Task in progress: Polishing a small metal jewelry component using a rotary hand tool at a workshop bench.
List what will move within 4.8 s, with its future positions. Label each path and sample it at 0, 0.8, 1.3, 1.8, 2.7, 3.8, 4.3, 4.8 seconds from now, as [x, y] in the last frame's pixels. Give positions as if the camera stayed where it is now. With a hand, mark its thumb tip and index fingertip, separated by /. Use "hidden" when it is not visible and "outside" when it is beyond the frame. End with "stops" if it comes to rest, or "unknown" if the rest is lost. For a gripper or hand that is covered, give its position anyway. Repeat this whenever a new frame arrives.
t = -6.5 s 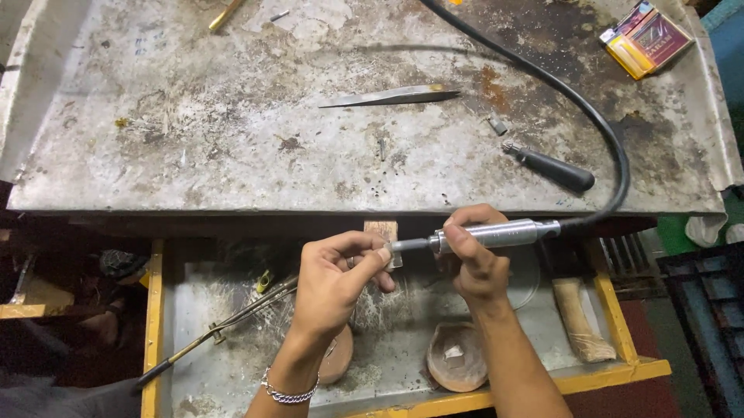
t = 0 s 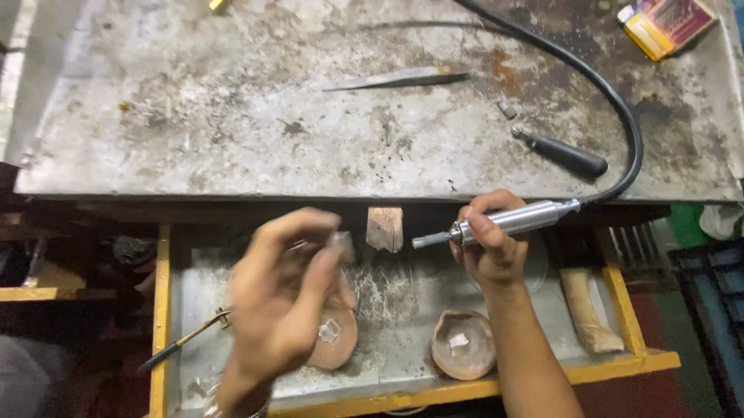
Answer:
small square metal jewelry piece: [343, 246] [380, 235] [381, 236] [384, 240] [396, 243] stops
left hand: [333, 261]/[334, 234] [380, 244]/[385, 215] [377, 248]/[382, 244] [382, 245]/[384, 238] [395, 245]/[396, 243] stops
right hand: [470, 218]/[469, 220] [470, 220]/[463, 219] [473, 218]/[466, 220] [471, 218]/[466, 218] [461, 218]/[456, 219] [454, 220]/[450, 219] stops

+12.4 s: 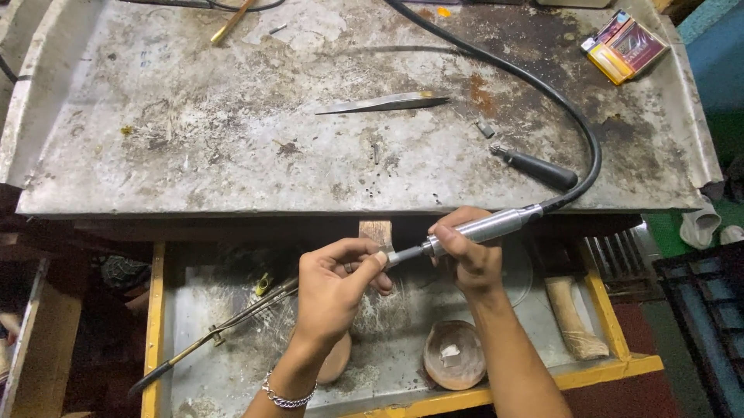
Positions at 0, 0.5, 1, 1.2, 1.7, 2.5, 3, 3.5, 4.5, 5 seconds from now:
right hand: [436, 233]/[432, 236] [439, 236]/[435, 237] [450, 229]/[447, 238] [453, 226]/[444, 233] [448, 227]/[439, 234] [444, 224]/[435, 231] [442, 226]/[435, 232] [443, 228]/[436, 235] [436, 230]/[429, 237] [437, 231]/[431, 237]

